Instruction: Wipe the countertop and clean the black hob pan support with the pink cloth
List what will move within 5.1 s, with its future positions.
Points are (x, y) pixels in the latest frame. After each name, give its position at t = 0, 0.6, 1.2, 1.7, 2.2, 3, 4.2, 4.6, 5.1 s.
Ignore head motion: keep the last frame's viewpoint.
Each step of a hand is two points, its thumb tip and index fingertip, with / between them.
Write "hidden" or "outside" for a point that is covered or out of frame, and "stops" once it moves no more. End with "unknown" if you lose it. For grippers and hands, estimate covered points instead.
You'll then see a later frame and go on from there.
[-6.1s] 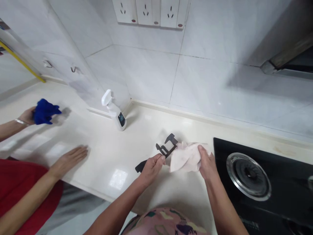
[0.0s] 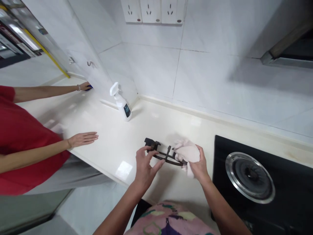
black hob pan support: (164, 153) (160, 157) (157, 152) (158, 157) (157, 156) (161, 155) (167, 160) stops
pink cloth: (186, 152) (191, 165) (173, 159) (192, 149) (170, 147) (192, 149) (193, 146) (193, 140) (181, 143)
left hand: (163, 160)/(158, 154) (148, 152)/(152, 159) (145, 148)/(147, 159) (144, 157)/(144, 160) (145, 156)/(142, 162) (149, 147)/(154, 144) (154, 149)/(158, 148) stops
right hand: (187, 157)/(192, 147) (199, 157)/(197, 155) (174, 163)/(172, 152) (195, 145)/(193, 143) (175, 150)/(174, 144) (195, 143)/(196, 140) (193, 142)/(193, 139) (191, 139)/(190, 132) (182, 146)/(176, 138)

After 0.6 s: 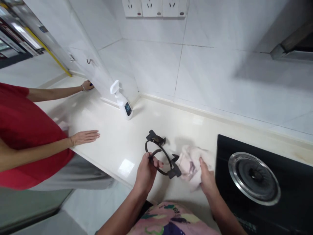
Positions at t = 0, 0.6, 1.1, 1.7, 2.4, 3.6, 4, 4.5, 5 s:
black hob pan support: (161, 156) (158, 151) (159, 156) (158, 155) (162, 154) (168, 159) stops
pink cloth: (193, 164) (175, 158) (194, 148) (172, 146) (194, 148) (195, 145) (196, 139) (183, 142) (184, 150)
left hand: (149, 151)/(153, 158) (146, 147)/(147, 158) (145, 156)/(144, 159) (146, 155)/(143, 161) (150, 146)/(155, 143) (155, 148)/(159, 147) (153, 148)/(158, 146) (154, 148)/(159, 146) (156, 149)/(160, 147)
right hand: (202, 157)/(199, 155) (175, 161)/(173, 151) (197, 144)/(195, 142) (176, 149)/(175, 143) (197, 142)/(199, 138) (195, 141)/(195, 138) (193, 138)/(192, 130) (184, 145)/(178, 137) (182, 155)/(182, 145)

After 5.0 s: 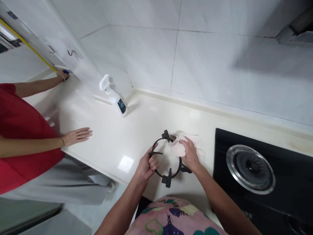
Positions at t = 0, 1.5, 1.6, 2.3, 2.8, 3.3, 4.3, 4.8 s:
black hob pan support: (167, 157) (174, 167) (172, 165) (174, 168) (178, 171) (180, 169) (176, 170) (175, 173)
pink cloth: (182, 146) (189, 144) (183, 149) (189, 138) (178, 134) (196, 142) (207, 145) (168, 157)
left hand: (153, 148)/(157, 145) (168, 153)/(173, 152) (165, 151)/(169, 153) (167, 153)/(171, 149) (173, 150)/(176, 153) (175, 153)/(178, 149) (167, 153)/(171, 153) (169, 153)/(168, 154)
right hand: (181, 151)/(180, 142) (186, 139)/(190, 134) (182, 143)/(185, 139) (187, 140)/(188, 131) (181, 135)/(182, 131) (192, 131)/(194, 128) (200, 135)/(202, 126) (169, 165)/(160, 148)

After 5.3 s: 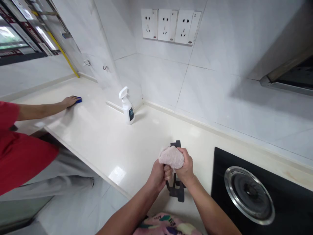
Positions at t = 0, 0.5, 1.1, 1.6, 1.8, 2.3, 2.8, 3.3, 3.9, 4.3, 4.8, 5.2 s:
black hob pan support: (174, 175) (174, 173) (171, 173) (170, 171) (170, 170) (166, 170) (172, 170) (172, 158) (171, 155) (171, 152) (172, 147) (174, 158)
pink cloth: (172, 157) (184, 155) (172, 163) (177, 165) (179, 166) (219, 165) (224, 174) (208, 189) (187, 198) (172, 177) (176, 171) (185, 157)
left hand: (171, 159)/(165, 164) (169, 155)/(169, 160) (164, 153)/(164, 163) (163, 155)/(163, 161) (160, 155)/(163, 158) (150, 157)/(154, 161) (166, 172)/(164, 160) (171, 162)/(169, 152) (171, 148)/(170, 150) (170, 150)/(174, 152) (171, 152)/(171, 146) (180, 143)/(172, 152)
right hand: (171, 159)/(174, 151) (189, 146)/(188, 146) (170, 165)/(176, 158) (175, 168)/(179, 158) (181, 164)/(182, 156) (232, 155)/(233, 150) (229, 164)/(231, 160) (211, 180)/(213, 172) (194, 205)/(191, 187) (177, 178)/(180, 166) (181, 167)/(184, 164) (185, 154)/(186, 150)

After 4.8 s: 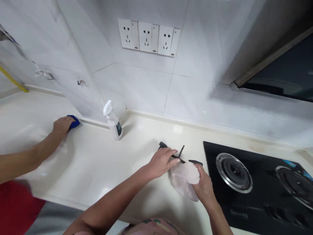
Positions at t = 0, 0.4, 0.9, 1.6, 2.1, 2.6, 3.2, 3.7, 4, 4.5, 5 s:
black hob pan support: (179, 157) (181, 166) (181, 159) (184, 166) (188, 165) (185, 160) (182, 154) (182, 157) (182, 158) stops
pink cloth: (185, 178) (190, 161) (208, 166) (184, 149) (187, 148) (190, 152) (176, 157) (196, 163) (178, 149) (198, 175) (180, 143)
left hand: (179, 161)/(177, 155) (183, 150)/(177, 161) (174, 147)/(174, 159) (186, 147)/(177, 158) (187, 146)/(179, 158) (181, 144)/(179, 153) (170, 142)/(178, 147) (174, 145)/(180, 149) (172, 141)/(182, 146) (170, 144)/(177, 149) (174, 142)/(172, 151)
right hand: (188, 172)/(189, 168) (190, 158)/(189, 154) (222, 157)/(218, 155) (184, 152)/(185, 141) (187, 142)/(187, 142) (197, 141)/(194, 142) (178, 167)/(173, 158) (197, 164)/(192, 150) (179, 152)/(174, 138) (197, 183)/(186, 174) (182, 149)/(174, 140)

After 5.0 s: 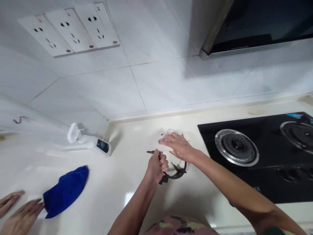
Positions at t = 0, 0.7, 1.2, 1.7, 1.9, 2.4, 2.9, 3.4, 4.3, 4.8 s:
black hob pan support: (172, 162) (172, 158) (172, 158) (173, 157) (172, 156) (173, 155) (173, 153) (172, 156) stops
pink cloth: (167, 144) (187, 158) (195, 165) (179, 142) (187, 154) (187, 188) (171, 172) (196, 155) (177, 176) (193, 172)
right hand: (171, 149)/(160, 142) (187, 157)/(189, 149) (191, 156)/(193, 152) (185, 147)/(182, 141) (191, 160)/(188, 154) (187, 181)/(183, 172) (175, 183)/(173, 175) (196, 153)/(198, 146) (174, 181)/(174, 168) (194, 175)/(192, 169)

